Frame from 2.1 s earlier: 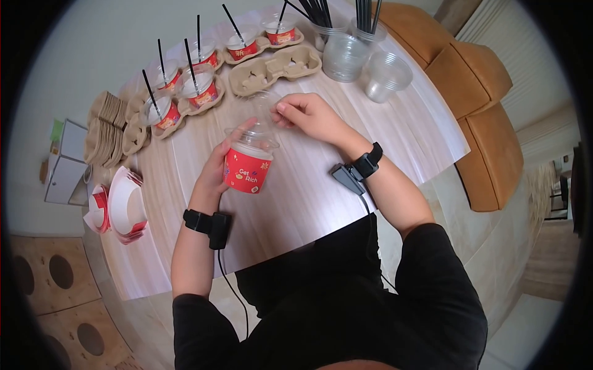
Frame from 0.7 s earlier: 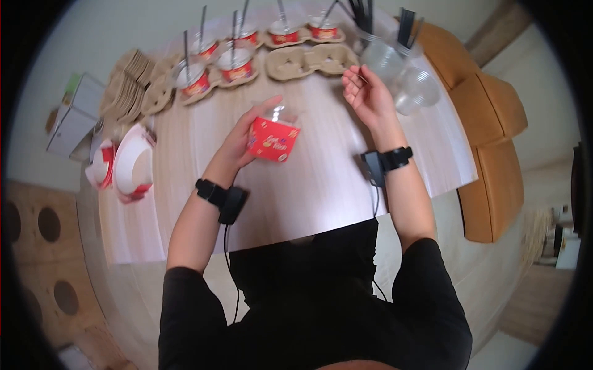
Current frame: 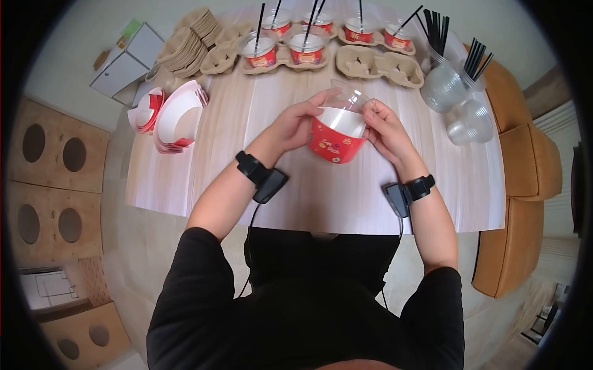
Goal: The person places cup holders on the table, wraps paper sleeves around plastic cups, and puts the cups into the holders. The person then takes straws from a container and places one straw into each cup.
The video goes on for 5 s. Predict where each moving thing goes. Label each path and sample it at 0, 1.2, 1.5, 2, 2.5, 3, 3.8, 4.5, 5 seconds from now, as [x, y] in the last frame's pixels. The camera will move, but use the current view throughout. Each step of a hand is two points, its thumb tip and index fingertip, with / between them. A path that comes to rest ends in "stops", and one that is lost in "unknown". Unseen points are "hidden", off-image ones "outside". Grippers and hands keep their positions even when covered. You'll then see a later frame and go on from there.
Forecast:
clear plastic cup: [343, 111] [354, 107] [354, 108] [353, 116] [497, 101] [472, 121] stops
red paper sleeve: [336, 139] [170, 119] [178, 116] stops
left hand: [321, 109]/[341, 94] [161, 124]/[158, 123] [183, 101]/[181, 98] [281, 99]/[284, 106] [283, 98]/[276, 109] [282, 100]/[274, 111] [290, 85]/[285, 78] [325, 56]/[295, 30] [322, 47]/[293, 26]
right hand: [367, 111]/[365, 113] [376, 105]/[368, 109] [377, 107]/[368, 107] [379, 111]/[371, 112] [494, 114]/[500, 118] [487, 124]/[496, 122] [396, 100]/[386, 104] [389, 104]/[385, 107] [387, 104]/[384, 107]

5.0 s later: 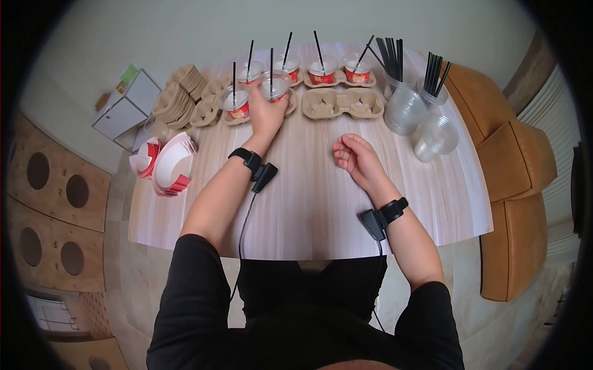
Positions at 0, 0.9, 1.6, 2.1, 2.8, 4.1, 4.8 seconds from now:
clear plastic cup: [274, 91] [317, 172] [311, 185] [306, 193] [304, 155] [300, 163] [301, 162]
clear plastic lid: [273, 83] [325, 154] [323, 171] [320, 184] [307, 138] [394, 90] [405, 102]
red paper sleeve: [276, 97] [315, 178] [303, 190] [297, 198] [297, 159] [295, 169] [295, 169]
black straw: [271, 70] [334, 130] [397, 88] [403, 61] hidden hidden hidden
left hand: [286, 95]/[259, 80] [304, 156]/[323, 150] [304, 165]/[323, 159] [304, 175]/[327, 174] [287, 135]/[311, 141] [286, 140]/[316, 137] [288, 138]/[316, 137]
right hand: [345, 137]/[342, 142] [336, 144]/[328, 137] [402, 81]/[400, 83] [403, 52]/[404, 53] [315, 153]/[308, 134] [402, 108]/[396, 109] [408, 109]/[399, 112]

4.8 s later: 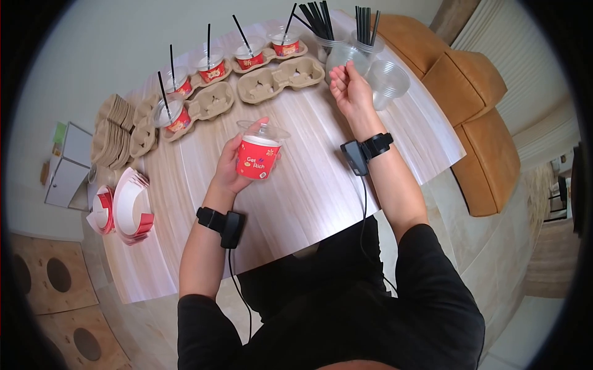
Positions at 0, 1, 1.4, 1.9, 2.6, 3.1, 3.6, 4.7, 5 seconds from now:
clear plastic cup: [258, 152] [272, 137] [283, 121] [297, 105] [288, 113] [287, 116] [284, 127] [387, 80] [385, 81]
red paper sleeve: [257, 160] [270, 145] [268, 136] [283, 158] [124, 206] [128, 206] stops
left hand: [238, 131]/[266, 120] [260, 134]/[262, 122] [242, 128]/[252, 122] [260, 174]/[264, 166] [113, 213]/[113, 207] [115, 220]/[116, 215] [188, 167]/[194, 166] [194, 152]/[196, 159] [193, 154]/[194, 161]
right hand: [350, 64]/[342, 69] [277, 121]/[277, 116] [286, 110]/[284, 111] [303, 101]/[293, 99] [294, 106]/[283, 108] [294, 108]/[280, 107] [293, 109]/[279, 108] [396, 84]/[402, 70] [358, 79]/[351, 75]

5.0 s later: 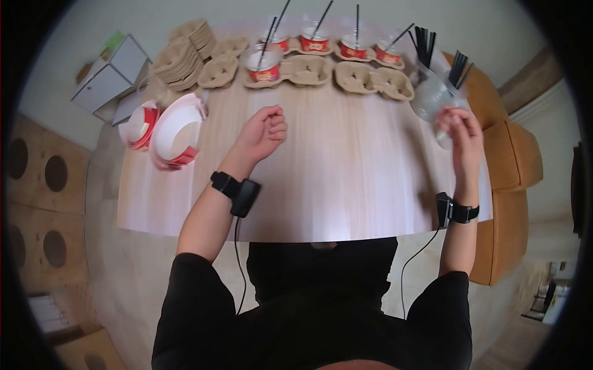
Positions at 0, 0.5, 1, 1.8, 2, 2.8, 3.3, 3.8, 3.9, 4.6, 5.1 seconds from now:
clear plastic cup: [263, 65] [263, 65] [260, 64] [262, 48] [309, 82] [357, 156] [356, 166] [356, 170] [356, 169] [342, 117] [353, 130]
clear plastic lid: [262, 56] [262, 56] [259, 56] [251, 42] [300, 66] [367, 139] [369, 153] [369, 156] [371, 155] [339, 98] [358, 114]
red paper sleeve: [265, 73] [265, 73] [263, 72] [273, 52] [315, 89] [355, 161] [352, 171] [351, 174] [352, 174] [343, 121] [346, 147]
black straw: [268, 41] [268, 41] [266, 41] [251, 21] [298, 37] [390, 116] [453, 74] [445, 57] [443, 55] hidden hidden
left hand: [276, 108]/[275, 116] [273, 104]/[280, 105] [272, 70]/[236, 47] [277, 49]/[239, 35] [304, 79]/[291, 59] [365, 129]/[369, 118] [360, 145]/[372, 137] [361, 151]/[373, 142] [361, 150]/[372, 142] [330, 104]/[326, 91] [337, 137]/[350, 106]
right hand: [454, 118]/[449, 112] [382, 122]/[375, 122] [378, 123]/[373, 124] [377, 123]/[373, 125] [383, 120]/[371, 118] [383, 124]/[373, 123] [456, 70]/[452, 73] [450, 56]/[447, 53] [447, 53]/[443, 49] [385, 102]/[374, 93] [369, 128]/[360, 109]

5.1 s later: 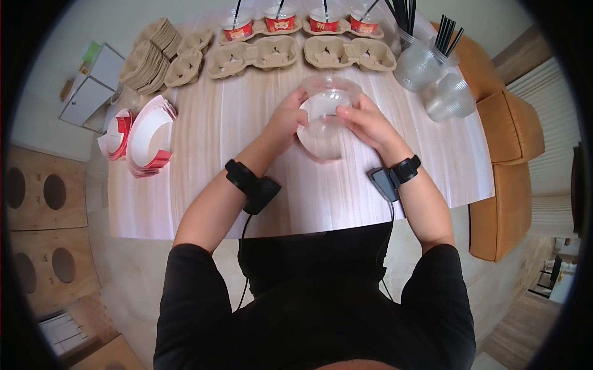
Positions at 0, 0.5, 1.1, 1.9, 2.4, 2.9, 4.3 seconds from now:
clear plastic cup: [327, 109] [335, 110] [346, 98] [335, 98] [303, 114] [302, 117] [315, 130]
clear plastic lid: [330, 92] [327, 96] [345, 87] [337, 86] [315, 92] [329, 91] [424, 47]
red paper sleeve: [320, 129] [333, 137] [174, 111] [148, 135] stops
left hand: [307, 120]/[320, 83] [321, 126]/[329, 111] [156, 106]/[157, 98] [224, 116]/[220, 97] [306, 92]/[309, 80] [299, 98]/[318, 91] [309, 115]/[330, 107]
right hand: [340, 106]/[330, 85] [338, 125]/[323, 92] [364, 112]/[329, 82] [348, 109]/[341, 73] [335, 107]/[325, 87] [348, 93]/[334, 89] [435, 48]/[439, 53]

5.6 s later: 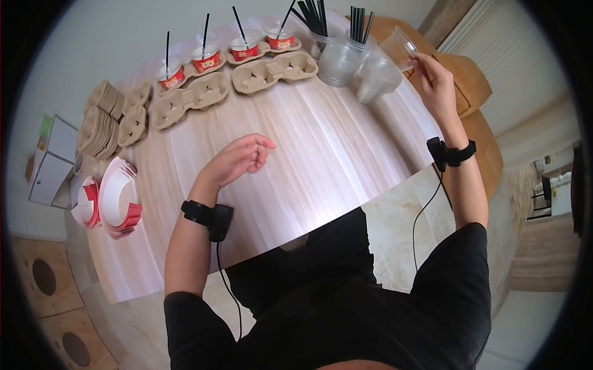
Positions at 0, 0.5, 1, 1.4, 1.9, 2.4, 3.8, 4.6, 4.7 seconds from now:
clear plastic cup: [399, 50] [376, 76] stops
brown pulp cup holder: [274, 72] [274, 72] [274, 72] [274, 72] [274, 62] [174, 93] [233, 117] [126, 107] [129, 107]
brown pulp cup holder: [190, 100] [190, 100] [190, 100] [190, 100] [190, 100] [190, 100] [236, 121] [128, 112] [131, 112]
left hand: [255, 146]/[272, 148] [258, 148]/[267, 151] [256, 139]/[263, 143] [282, 90]/[277, 81] [263, 86]/[259, 82] [168, 117]/[166, 114] [201, 139]/[198, 140] [110, 129]/[115, 132] [110, 129]/[116, 131]
right hand: [415, 67]/[412, 58] [386, 64]/[378, 61] [293, 103]/[302, 113] [297, 109]/[314, 115] [295, 114]/[313, 120] [291, 110]/[295, 118] [291, 106]/[277, 101] [292, 106]/[281, 109] [292, 106]/[281, 108]

